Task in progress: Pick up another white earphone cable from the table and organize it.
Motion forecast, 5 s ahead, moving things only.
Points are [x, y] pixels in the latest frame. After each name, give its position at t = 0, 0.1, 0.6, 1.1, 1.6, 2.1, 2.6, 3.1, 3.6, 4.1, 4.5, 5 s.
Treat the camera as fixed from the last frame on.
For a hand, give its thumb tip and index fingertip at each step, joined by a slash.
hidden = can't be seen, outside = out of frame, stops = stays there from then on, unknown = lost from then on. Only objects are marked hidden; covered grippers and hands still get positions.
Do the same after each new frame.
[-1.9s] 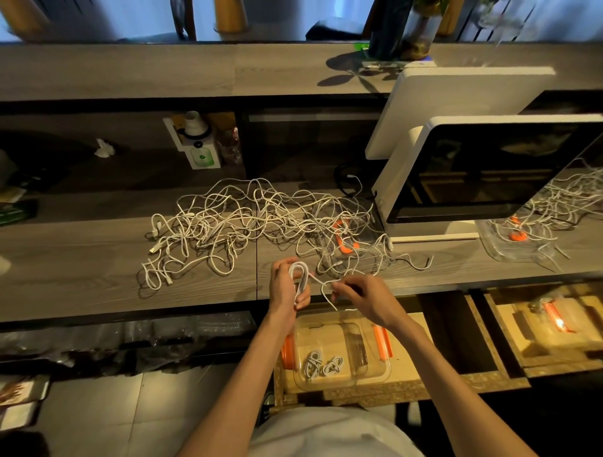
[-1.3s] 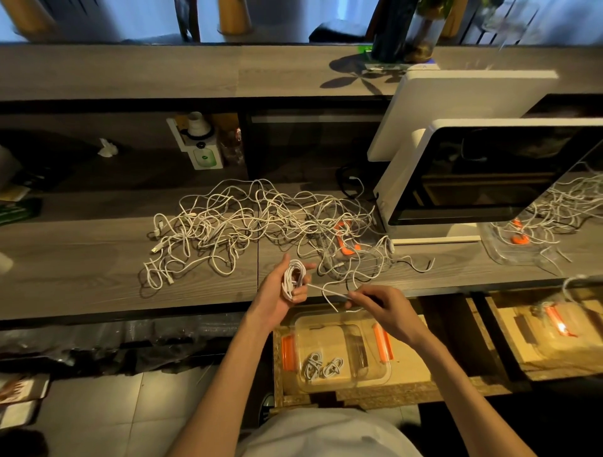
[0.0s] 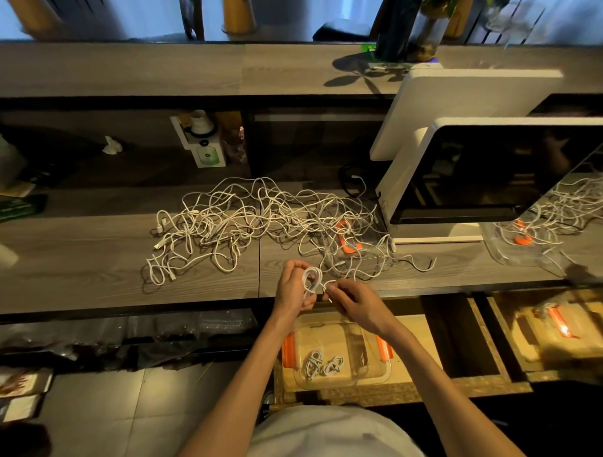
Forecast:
white earphone cable: [312, 280] [310, 280] [297, 280] [309, 276] [315, 277] [314, 273] [311, 262] [317, 270] [316, 280] [309, 285] [318, 301] [327, 338]
left hand: [299, 274]/[309, 273] [300, 275]/[309, 273] [295, 256]/[315, 270] [301, 253]/[319, 274] [311, 261]/[317, 264] [314, 254]/[331, 263] [319, 254]/[320, 253] [310, 245]/[321, 260] [308, 250]/[330, 276] [302, 260]/[322, 279] [311, 275]/[326, 295] [331, 312]/[338, 327]
right hand: [328, 287]/[325, 301] [329, 290]/[324, 303] [336, 291]/[332, 304] [322, 280]/[314, 284] [322, 271]/[325, 266] [325, 279]/[327, 281] [320, 274]/[324, 270] [327, 266]/[327, 261] [319, 279]/[317, 270] [316, 287]/[314, 280] [329, 297]/[325, 294] [338, 330]/[337, 330]

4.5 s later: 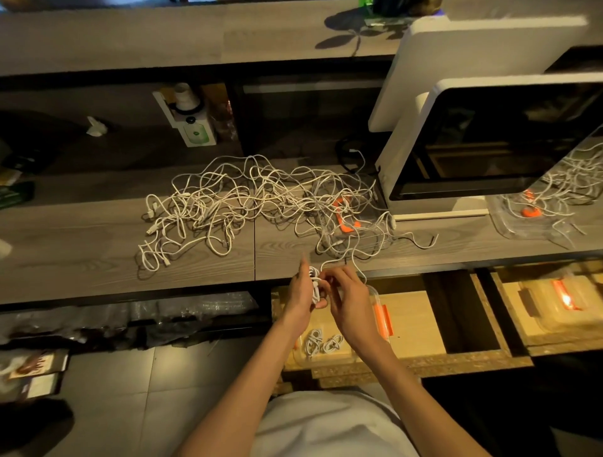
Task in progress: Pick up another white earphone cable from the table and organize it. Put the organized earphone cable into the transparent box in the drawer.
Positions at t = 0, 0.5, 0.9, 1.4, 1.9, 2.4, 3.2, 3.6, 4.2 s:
white earphone cable: [315, 284] [326, 319] [329, 339] stops
white earphone cable: hidden hidden hidden hidden [348, 201] [361, 84] [319, 62] [302, 69] [324, 116]
left hand: [306, 258]/[322, 278] [329, 294]/[336, 309] [327, 333]/[327, 332] [313, 305]/[320, 312] [317, 228]/[314, 223] [335, 150]/[347, 151] [269, 61]/[270, 64] [291, 73]/[293, 82] [240, 151]/[245, 162]
right hand: [324, 281]/[320, 278] [336, 312]/[335, 312] [341, 335]/[342, 337] [359, 247]/[364, 242] [358, 201]/[355, 198] [378, 74]/[373, 76] [351, 58]/[352, 29] [323, 67]/[311, 58] [402, 59]/[392, 58]

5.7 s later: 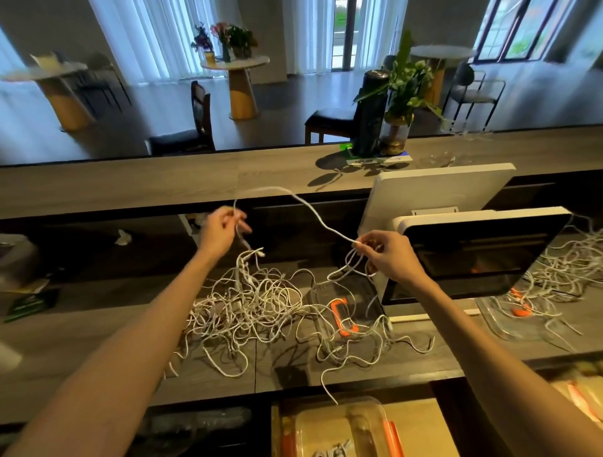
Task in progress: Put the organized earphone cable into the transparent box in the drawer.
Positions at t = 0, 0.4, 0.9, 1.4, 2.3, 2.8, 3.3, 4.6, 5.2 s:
white earphone cable: [311, 209] [341, 213] [345, 266] [372, 353] [348, 371] [346, 360] [351, 359] [338, 376] [301, 353]
left hand: [236, 216]/[243, 219] [299, 182]/[301, 181] [297, 284]/[305, 292] [314, 363]/[315, 364] [315, 374]/[321, 368] [308, 366]/[317, 367] [290, 359]/[303, 363] [333, 384]/[339, 409] [272, 341]/[294, 339]
right hand: [356, 243]/[355, 242] [341, 241]/[337, 242] [368, 308]/[368, 318] [402, 411]/[403, 407] [370, 391]/[364, 382] [363, 381]/[361, 376] [386, 364]/[384, 361] [347, 371]/[345, 369] [361, 385]/[356, 378]

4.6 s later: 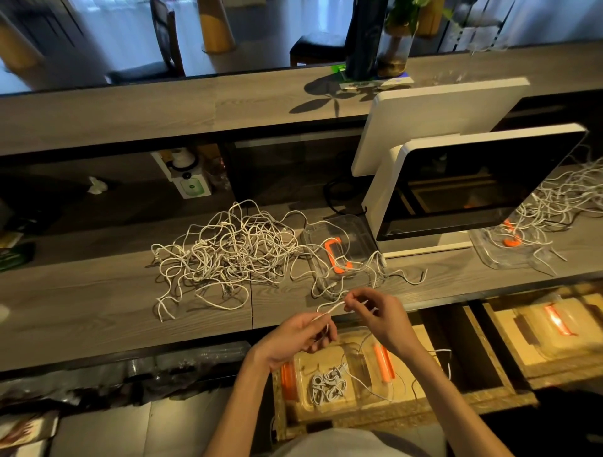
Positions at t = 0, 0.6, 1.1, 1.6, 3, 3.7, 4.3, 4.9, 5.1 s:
white earphone cable: [336, 307] [298, 288] [302, 321] [335, 313] [318, 306] [313, 308] [281, 286] [320, 306] [326, 311]
left hand: [331, 314]/[337, 336] [267, 278]/[290, 275] [291, 279]/[307, 287] [337, 293]/[347, 327] [321, 276]/[330, 299] [322, 291]/[335, 311] [262, 267]/[286, 262] [322, 275]/[337, 298] [333, 283]/[348, 315]
right hand: [345, 302]/[343, 300] [359, 314]/[354, 308] [325, 347]/[319, 344] [343, 301]/[341, 298] [335, 308]/[328, 304] [369, 297]/[366, 293] [353, 322]/[351, 321] [339, 296]/[333, 291] [344, 290]/[340, 287]

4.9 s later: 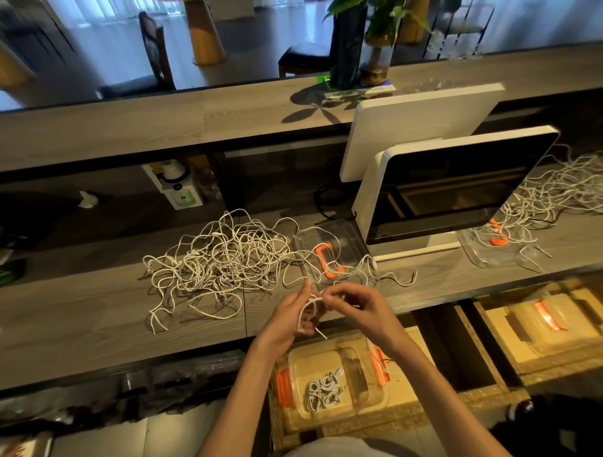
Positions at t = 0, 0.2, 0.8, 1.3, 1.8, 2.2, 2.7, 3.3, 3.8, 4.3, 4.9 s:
white earphone cable: [310, 311] [316, 315] [276, 289] [280, 296] [312, 310] [313, 312] [284, 280] [264, 280] [281, 285] [313, 321] [266, 298]
left hand: [311, 280]/[327, 302] [322, 287]/[338, 318] [262, 269]/[286, 267] [266, 267]/[286, 271] [309, 276]/[334, 303] [323, 291]/[337, 311] [289, 264]/[306, 267] [246, 259]/[265, 252] [287, 265]/[297, 277] [332, 298]/[336, 328] [254, 274]/[277, 272]
right hand: [328, 300]/[322, 296] [333, 294]/[329, 292] [361, 305]/[358, 301] [325, 346]/[319, 344] [328, 291]/[325, 288] [340, 297]/[337, 292] [359, 296]/[353, 291] [358, 308]/[354, 302] [335, 324]/[327, 321] [347, 290]/[342, 288] [351, 305]/[347, 320]

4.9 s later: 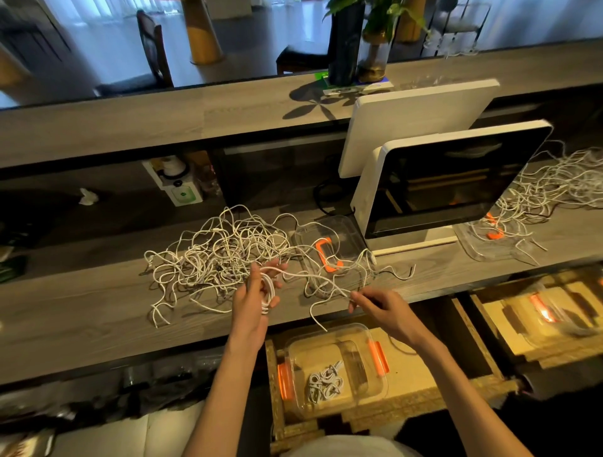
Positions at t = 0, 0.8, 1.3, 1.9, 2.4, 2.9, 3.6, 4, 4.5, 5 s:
white earphone cable: [268, 289] [305, 308] [318, 315] [305, 312] [295, 314] [282, 321] [309, 332] [307, 330] [297, 327] [294, 324]
left hand: [255, 265]/[278, 265] [309, 278]/[318, 301] [330, 289]/[336, 325] [293, 299]/[304, 298] [289, 292]/[315, 300] [278, 296]/[305, 306] [295, 293]/[329, 330] [298, 309]/[316, 322] [286, 301]/[312, 310] [291, 308]/[306, 308]
right hand: [351, 295]/[347, 310] [330, 290]/[321, 299] [325, 276]/[322, 287] [324, 303]/[326, 305] [322, 320]/[324, 329] [334, 320]/[335, 337] [306, 311]/[302, 315] [322, 313]/[323, 315] [324, 331]/[324, 334] [329, 329]/[329, 332]

